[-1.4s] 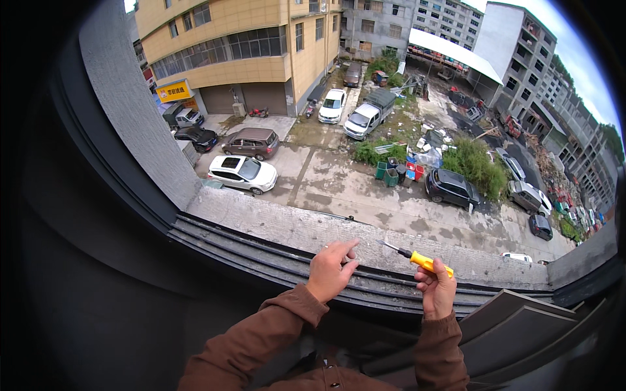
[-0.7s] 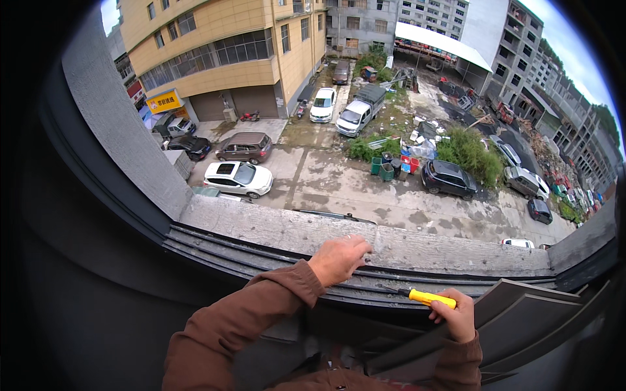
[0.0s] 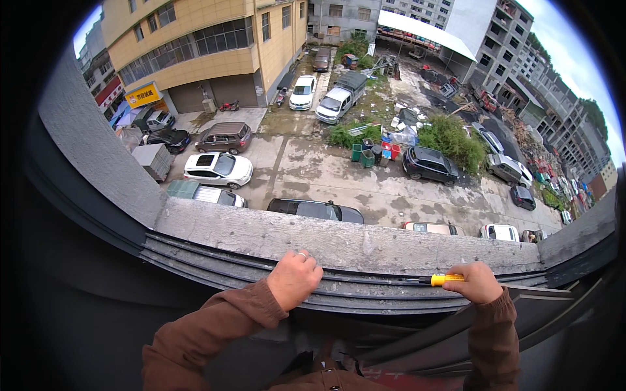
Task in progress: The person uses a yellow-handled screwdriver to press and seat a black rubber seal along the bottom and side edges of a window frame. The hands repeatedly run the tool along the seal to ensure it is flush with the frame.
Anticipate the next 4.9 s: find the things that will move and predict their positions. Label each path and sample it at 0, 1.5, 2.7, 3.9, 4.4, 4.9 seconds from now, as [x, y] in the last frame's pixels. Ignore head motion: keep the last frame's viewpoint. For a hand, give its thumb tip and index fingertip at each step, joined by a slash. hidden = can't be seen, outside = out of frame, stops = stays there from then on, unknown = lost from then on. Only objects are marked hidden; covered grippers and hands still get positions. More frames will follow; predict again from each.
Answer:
yellow-handled screwdriver: [436, 281] [391, 275] [433, 272] [346, 270] [390, 276] [362, 228]
left hand: [308, 278]/[309, 277] [314, 283]/[322, 273] [302, 279]/[304, 272] [305, 275]/[313, 257] [289, 276]/[290, 271] [288, 265]/[299, 244]
right hand: [443, 287]/[449, 279] [398, 279]/[400, 272] [439, 272]/[437, 268] [357, 263]/[354, 271] [398, 274]/[394, 273] [378, 234]/[369, 240]

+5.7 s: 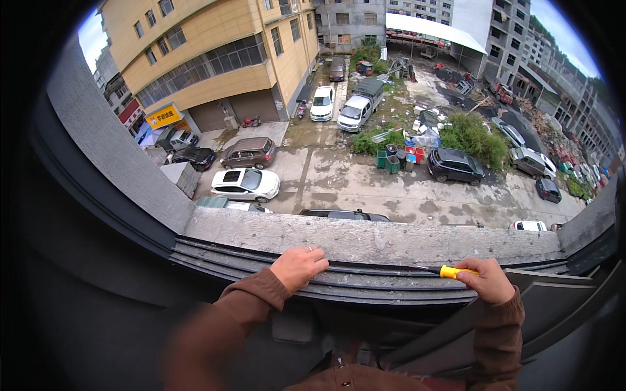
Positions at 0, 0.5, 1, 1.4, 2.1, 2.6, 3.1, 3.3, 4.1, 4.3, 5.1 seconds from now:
yellow-handled screwdriver: [446, 272] [465, 265] [447, 267] [447, 270] [520, 261] [493, 259] [502, 259] [502, 260] [472, 268] [438, 270] [380, 244]
left hand: [317, 266]/[321, 261] [294, 271]/[294, 266] [291, 274]/[294, 264] [290, 274]/[295, 264] [291, 279]/[292, 265] [293, 278]/[295, 264] [293, 275]/[296, 264] [292, 274]/[296, 263] [295, 274]/[297, 262] [298, 273]/[300, 263] [312, 259]/[316, 248]
right hand: [457, 277]/[456, 272] [475, 265]/[477, 260] [454, 267]/[454, 262] [457, 270]/[453, 266] [522, 256]/[525, 256] [502, 253]/[501, 250] [512, 252]/[507, 255] [512, 253]/[508, 255] [482, 265]/[478, 265] [448, 265]/[445, 265] [393, 241]/[388, 249]

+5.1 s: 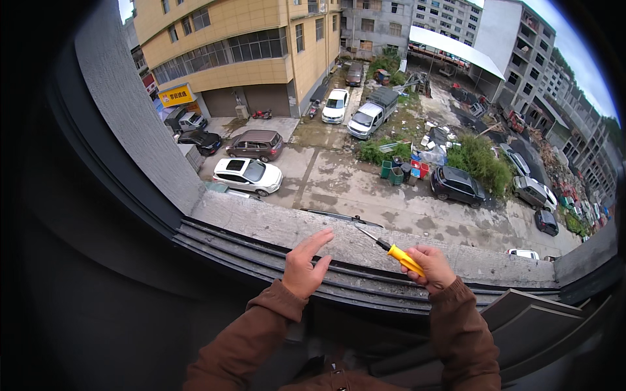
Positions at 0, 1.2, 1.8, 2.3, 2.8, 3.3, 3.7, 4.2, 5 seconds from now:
yellow-handled screwdriver: [395, 252] [368, 272] [394, 277] [361, 272] [361, 267] [384, 272] [346, 265] [383, 260] [362, 228]
left hand: [328, 259]/[334, 249] [328, 277]/[338, 265] [311, 271]/[315, 265] [321, 272]/[330, 264] [311, 262]/[324, 243] [309, 273]/[317, 261] [313, 274]/[322, 258] [295, 268]/[303, 256] [305, 251]/[315, 231]
right hand: [408, 251]/[401, 258] [378, 268]/[380, 269] [401, 272]/[403, 272] [368, 269]/[371, 268] [369, 261]/[372, 262] [391, 272]/[396, 269] [354, 266]/[356, 263] [398, 261]/[399, 257] [381, 229]/[372, 234]

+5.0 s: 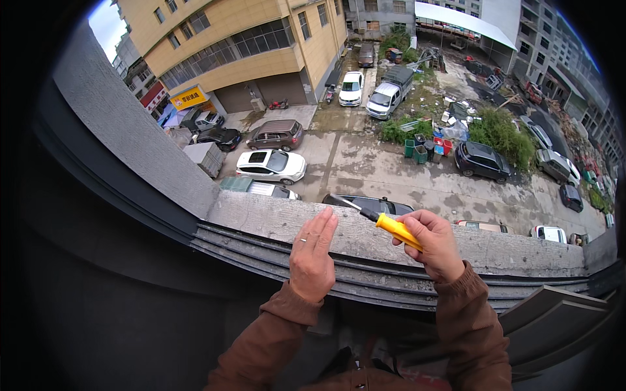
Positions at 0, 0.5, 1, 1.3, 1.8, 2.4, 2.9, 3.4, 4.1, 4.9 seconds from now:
yellow-handled screwdriver: [383, 222] [374, 266] [386, 230] [407, 264] [454, 293] [467, 296] [456, 309] [480, 307] [480, 297] [495, 318]
left hand: [323, 250]/[332, 229] [315, 262]/[316, 258] [247, 238]/[251, 223] [232, 243]/[230, 244] [232, 239]/[230, 241] [250, 245]/[245, 243] [246, 242]/[246, 240] [258, 229]/[258, 226] [322, 260]/[316, 261] [414, 311]/[415, 310]
right hand: [405, 222]/[395, 227] [385, 264]/[388, 263] [404, 232]/[394, 235] [430, 264]/[420, 265] [466, 301]/[462, 294] [475, 309]/[479, 300] [466, 315]/[465, 308] [487, 317]/[490, 309] [486, 303]/[488, 298] [503, 322]/[505, 314]

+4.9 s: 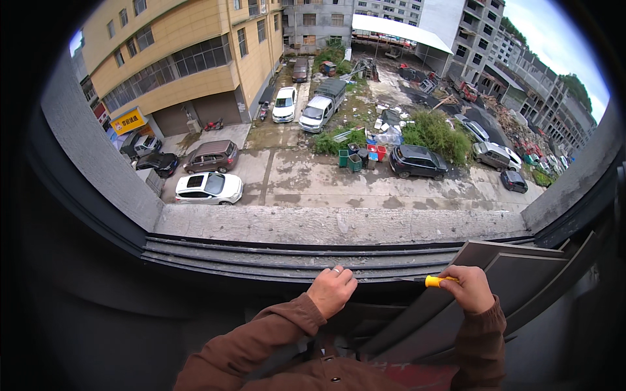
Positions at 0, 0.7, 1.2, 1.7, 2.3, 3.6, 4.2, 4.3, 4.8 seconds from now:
yellow-handled screwdriver: [431, 282] [391, 275] [423, 273] [406, 263] [415, 262] [418, 275] [352, 297] [367, 293] [376, 267]
left hand: [351, 288]/[351, 286] [351, 282]/[353, 280] [366, 288]/[367, 282] [346, 285]/[346, 271] [384, 285]/[389, 270] [266, 306]/[269, 301] [243, 247]/[241, 241] stops
right hand: [441, 284]/[441, 277] [405, 278]/[401, 269] [432, 279]/[432, 271] [417, 262]/[411, 260] [427, 265]/[423, 258] [424, 284]/[423, 276] [370, 297]/[368, 288] [384, 294]/[382, 285] [387, 266]/[384, 262]

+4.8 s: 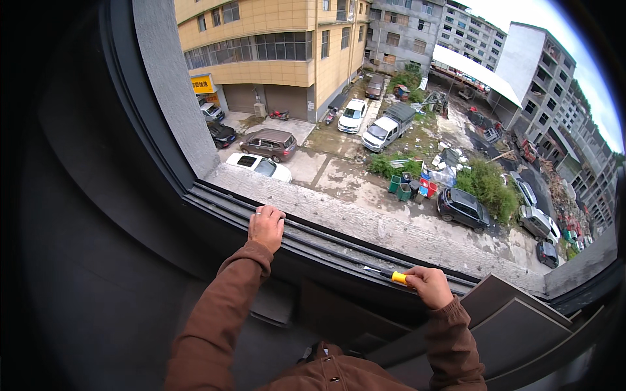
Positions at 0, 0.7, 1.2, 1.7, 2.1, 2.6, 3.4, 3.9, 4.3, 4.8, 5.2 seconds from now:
yellow-handled screwdriver: [397, 278] [422, 280] [363, 263] [390, 273] [344, 263] [307, 250] [329, 266] [434, 282] [399, 270] [411, 247] [408, 273]
left hand: [282, 221]/[283, 216] [280, 223]/[283, 213] [242, 247]/[242, 236] [256, 374]/[252, 372] [258, 374]/[254, 371] [257, 376]/[255, 374] [256, 378]/[256, 377] [259, 290]/[262, 285] [342, 260]/[346, 252] [362, 218]/[369, 211] [350, 261]/[354, 253]
right hand: [408, 279]/[406, 275] [427, 284]/[428, 280] [372, 264]/[373, 262] [396, 273]/[396, 271] [358, 268]/[359, 261] [316, 255]/[317, 250] [341, 274]/[341, 266] [442, 282]/[440, 281] [405, 270]/[409, 270] [413, 261]/[416, 254] [410, 281]/[416, 272]

